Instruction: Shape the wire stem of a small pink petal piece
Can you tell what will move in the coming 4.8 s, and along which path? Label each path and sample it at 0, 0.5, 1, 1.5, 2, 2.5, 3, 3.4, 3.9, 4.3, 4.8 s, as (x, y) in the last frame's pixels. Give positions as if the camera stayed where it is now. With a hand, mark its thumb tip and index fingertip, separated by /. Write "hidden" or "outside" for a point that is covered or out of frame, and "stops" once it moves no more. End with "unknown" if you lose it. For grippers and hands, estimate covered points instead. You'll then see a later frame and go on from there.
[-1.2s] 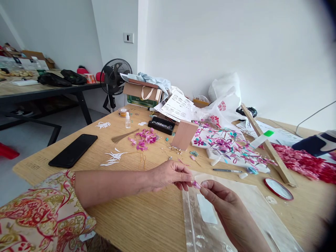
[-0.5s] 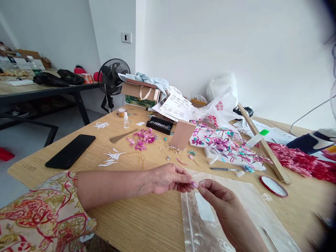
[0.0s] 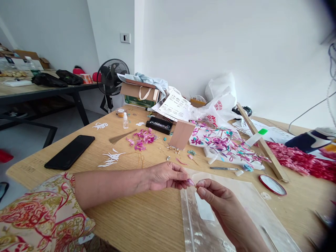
small pink petal with wire stem: (191, 182) (190, 185) (190, 187) (189, 185) (191, 186) (191, 188) (191, 184) (192, 182) (192, 158) stops
right hand: (198, 187)/(197, 189) (197, 191)/(195, 191) (196, 191)/(194, 195) (198, 192)/(198, 196) (204, 191)/(204, 192) (197, 193)/(199, 199) (198, 189)/(198, 197) (199, 187)/(200, 195) (199, 163)/(197, 167) (195, 161)/(193, 164) (194, 162)/(192, 165)

